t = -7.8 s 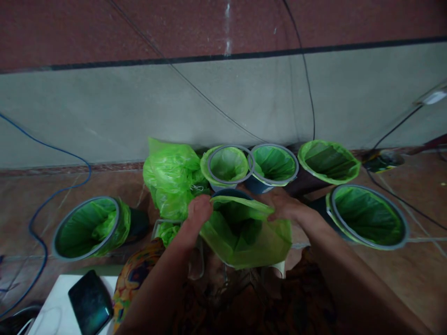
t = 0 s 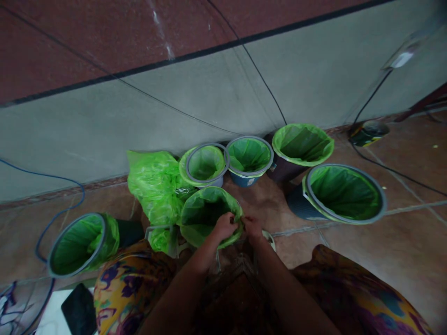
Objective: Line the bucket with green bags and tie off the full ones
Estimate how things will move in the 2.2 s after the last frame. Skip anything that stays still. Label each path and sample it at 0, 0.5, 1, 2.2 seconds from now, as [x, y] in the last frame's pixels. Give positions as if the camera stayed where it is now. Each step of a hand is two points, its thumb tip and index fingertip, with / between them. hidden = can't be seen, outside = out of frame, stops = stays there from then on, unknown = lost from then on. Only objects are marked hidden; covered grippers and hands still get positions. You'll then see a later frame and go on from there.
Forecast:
left hand: [236, 225]/[236, 223] [224, 231]/[226, 226] unknown

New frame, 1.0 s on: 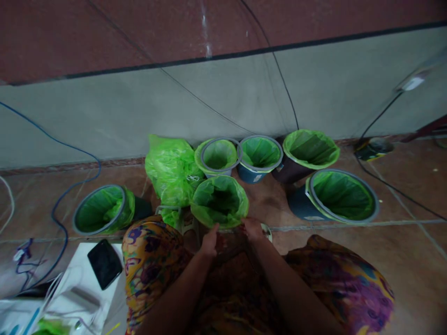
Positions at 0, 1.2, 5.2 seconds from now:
green plastic bin liner: hidden [219, 203] [226, 208]

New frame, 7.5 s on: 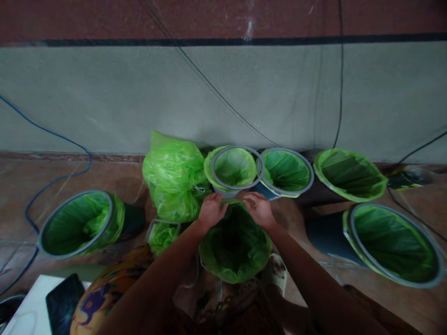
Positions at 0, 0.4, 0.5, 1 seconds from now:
left hand: [227, 207]/[227, 203] [226, 199]/[224, 207] [225, 205]/[223, 209] [213, 207]/[217, 204]

